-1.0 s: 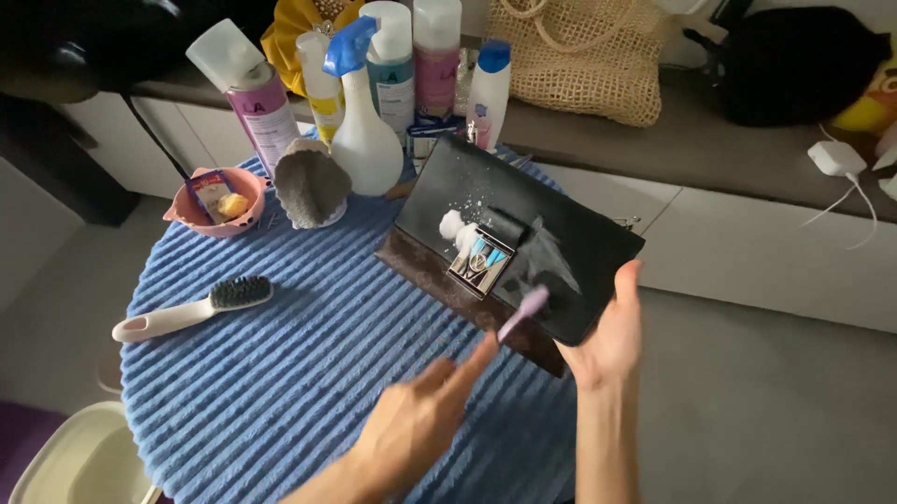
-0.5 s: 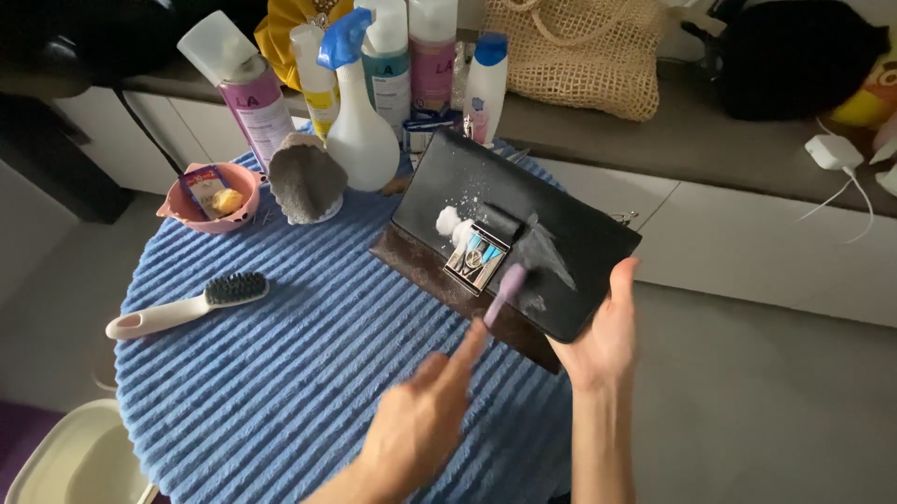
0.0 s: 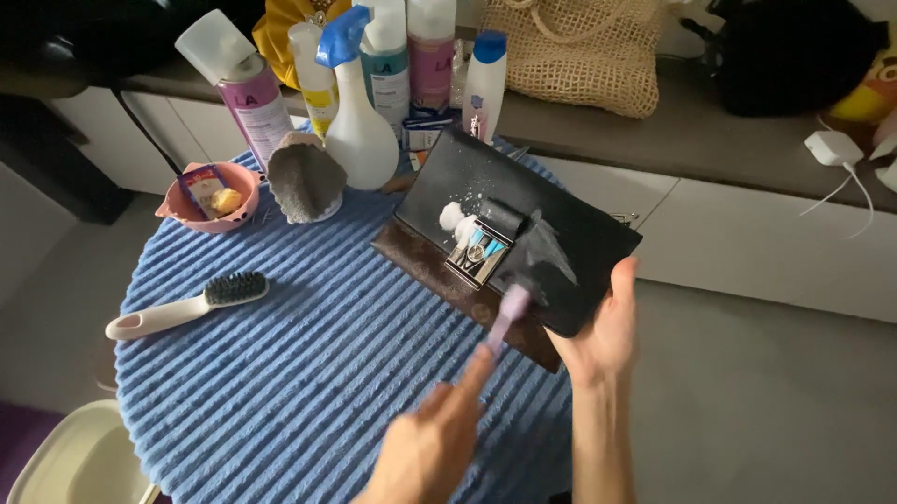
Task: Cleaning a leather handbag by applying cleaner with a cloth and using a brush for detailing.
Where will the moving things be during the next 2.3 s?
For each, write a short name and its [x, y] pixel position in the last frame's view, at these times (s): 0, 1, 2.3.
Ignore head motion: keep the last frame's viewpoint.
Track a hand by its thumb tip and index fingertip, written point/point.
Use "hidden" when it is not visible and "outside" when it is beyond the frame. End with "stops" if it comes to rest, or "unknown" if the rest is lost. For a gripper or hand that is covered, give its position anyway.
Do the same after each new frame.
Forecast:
light purple toothbrush: [502, 323] [505, 288] [475, 253]
left hand: [472, 408]/[486, 353] [463, 376]/[491, 319] [432, 343]/[455, 288]
right hand: [632, 252]/[574, 220] [635, 263]/[571, 227] [650, 262]/[552, 229]

